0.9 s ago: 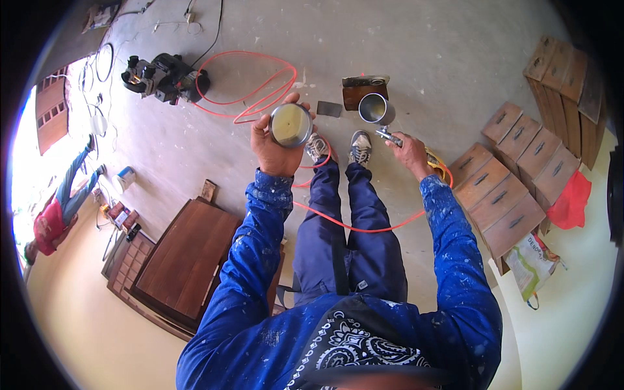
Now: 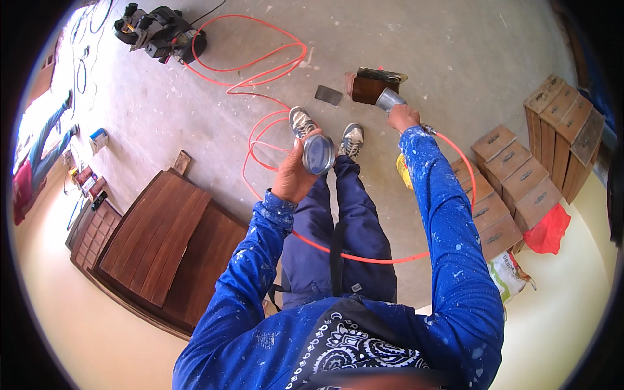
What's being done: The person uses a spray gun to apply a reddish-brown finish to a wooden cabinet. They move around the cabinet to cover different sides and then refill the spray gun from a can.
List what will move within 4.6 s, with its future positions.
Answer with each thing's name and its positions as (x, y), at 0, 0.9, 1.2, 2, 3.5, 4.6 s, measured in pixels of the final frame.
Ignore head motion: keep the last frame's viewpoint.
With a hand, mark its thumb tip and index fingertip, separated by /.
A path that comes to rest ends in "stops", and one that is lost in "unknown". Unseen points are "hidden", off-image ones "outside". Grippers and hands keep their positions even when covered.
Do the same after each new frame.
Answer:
metal spray gun with cup: (392, 102) (387, 96) (378, 100) (378, 98) (386, 107) (386, 107)
round metal cup lid: (318, 154) (335, 138) (342, 100) (371, 87) (324, 111) (313, 122)
orange air hose: (263, 102) (267, 101) (268, 103) (271, 105) (276, 124) (276, 124)
left hand: (295, 139)/(322, 133) (322, 127)/(332, 122) (354, 108)/(336, 88) (383, 95)/(366, 74) (316, 98)/(319, 103) (292, 293)/(293, 297)
right hand: (395, 115)/(396, 116) (393, 113)/(393, 115) (393, 120)/(392, 115) (389, 113)/(388, 106) (394, 124)/(407, 115) (414, 206)/(415, 198)

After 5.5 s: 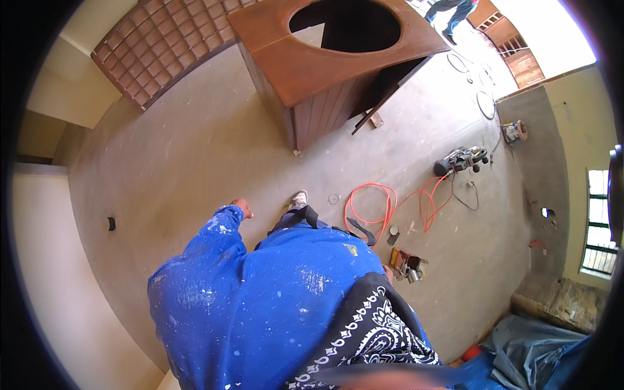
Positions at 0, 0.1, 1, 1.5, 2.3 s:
left hand: (252, 218)/(248, 214) (248, 213)/(243, 210) (251, 197)/(251, 190) (243, 213)/(248, 208) (279, 190)/(272, 187)
right hand: (375, 267)/(378, 265) (373, 260)/(376, 257) (387, 257)/(388, 259) (376, 279)/(379, 276) (377, 262)/(379, 261)

